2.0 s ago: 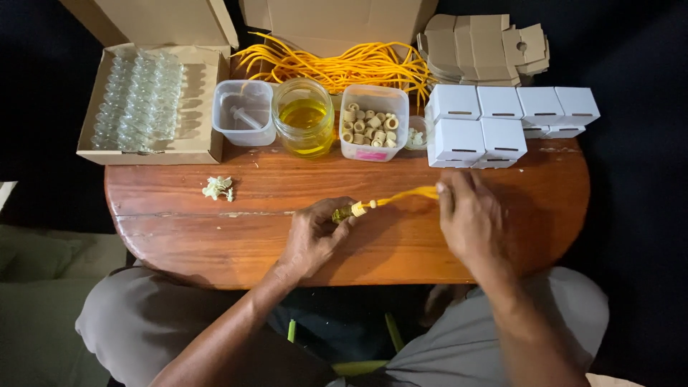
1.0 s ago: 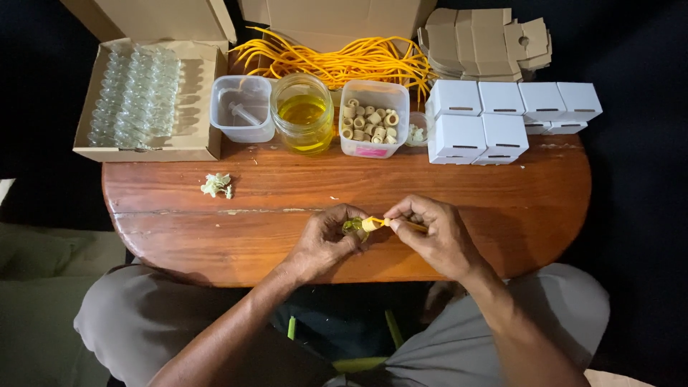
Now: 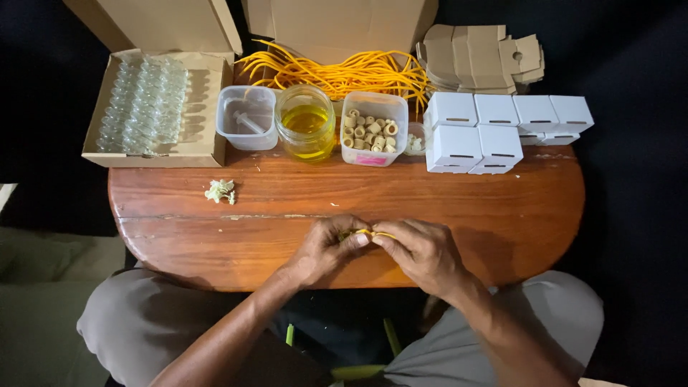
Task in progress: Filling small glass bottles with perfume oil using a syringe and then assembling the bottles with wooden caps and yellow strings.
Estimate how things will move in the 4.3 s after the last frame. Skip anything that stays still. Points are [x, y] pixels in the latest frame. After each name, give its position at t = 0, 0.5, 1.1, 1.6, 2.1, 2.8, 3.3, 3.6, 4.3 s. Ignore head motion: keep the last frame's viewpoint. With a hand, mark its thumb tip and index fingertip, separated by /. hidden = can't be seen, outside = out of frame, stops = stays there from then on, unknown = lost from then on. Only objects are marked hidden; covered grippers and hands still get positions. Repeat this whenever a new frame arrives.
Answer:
small glass perfume bottle with wooden cap and yellow string: [353, 233] [325, 184] [308, 173] [311, 172] stops
left hand: [373, 238]/[377, 238] [339, 186]/[330, 186] [315, 174]/[311, 165] [316, 182]/[307, 171] [306, 182]/[301, 170] [304, 181]/[301, 168] [295, 194]/[300, 171] [277, 193]/[285, 179] [277, 196]/[285, 181]
right hand: [379, 233]/[370, 227] [430, 191]/[429, 194] [426, 184]/[426, 175] [384, 204]/[381, 193] [384, 203]/[382, 193] [383, 203]/[381, 191] [391, 196]/[387, 187] [482, 113]/[477, 105] [447, 85]/[448, 62]

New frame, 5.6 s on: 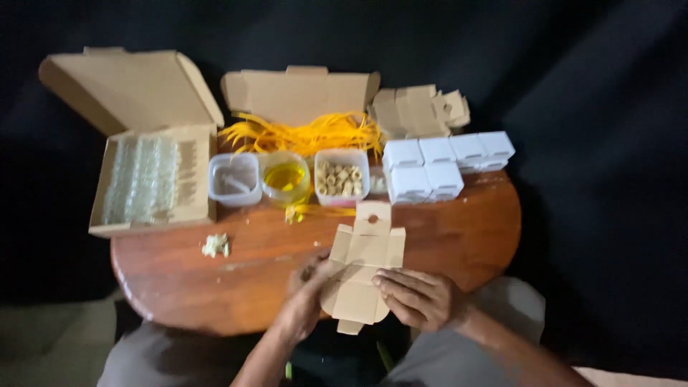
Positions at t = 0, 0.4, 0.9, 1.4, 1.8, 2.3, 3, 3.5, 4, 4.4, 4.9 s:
small white and brown folding cardboard box: [363, 269] [331, 275] [328, 288] [329, 281] [326, 277] [327, 278] [329, 280] [328, 276] [329, 285] [328, 296] [327, 299]
left hand: [325, 264]/[335, 255] [317, 292]/[302, 268] [326, 292]/[326, 258] [328, 280]/[316, 252] [327, 274]/[318, 240] [313, 264]/[290, 235] [317, 287]/[296, 259] [315, 272]/[304, 248] [320, 276]/[310, 251] [321, 276]/[316, 256] [317, 272]/[315, 252]
right hand: [386, 299]/[386, 292] [351, 298]/[344, 272] [327, 322]/[327, 268] [332, 314]/[339, 268] [320, 332]/[326, 265] [352, 348]/[356, 290] [352, 268]/[349, 252] [343, 260]/[344, 243] [340, 258]/[335, 249] [342, 257]/[342, 252] [341, 258]/[334, 255]

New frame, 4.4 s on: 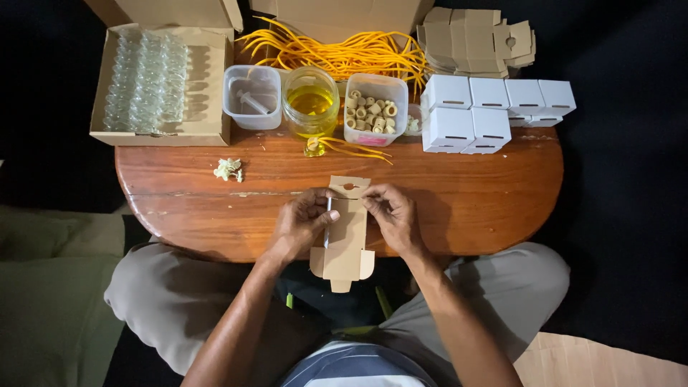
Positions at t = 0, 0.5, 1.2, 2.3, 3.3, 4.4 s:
right hand: [364, 198]/[364, 194] [364, 199]/[356, 195] [356, 202]/[353, 194] [368, 204]/[363, 185] [367, 203]/[358, 186] [350, 207]/[348, 174]

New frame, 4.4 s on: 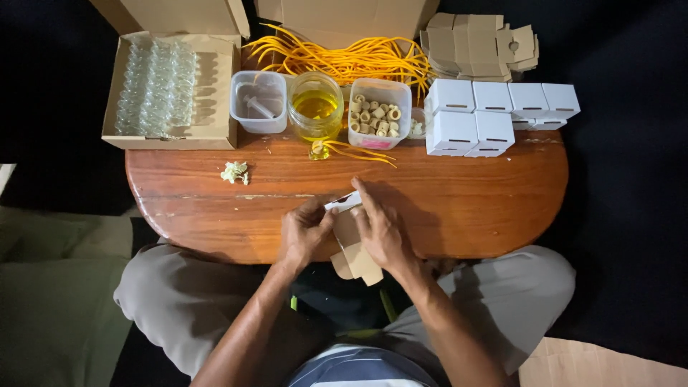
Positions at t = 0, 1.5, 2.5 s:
small glass perfume bottle with wooden cap and yellow string: [318, 151] [322, 153] [318, 204]
small white and brown folding cardboard box: [353, 235] [346, 208] [342, 201]
left hand: [341, 210]/[338, 204] [315, 207]/[315, 180] [311, 191]/[311, 183]
right hand: [353, 209]/[351, 177] [329, 155]/[320, 146] [323, 198]/[323, 187]

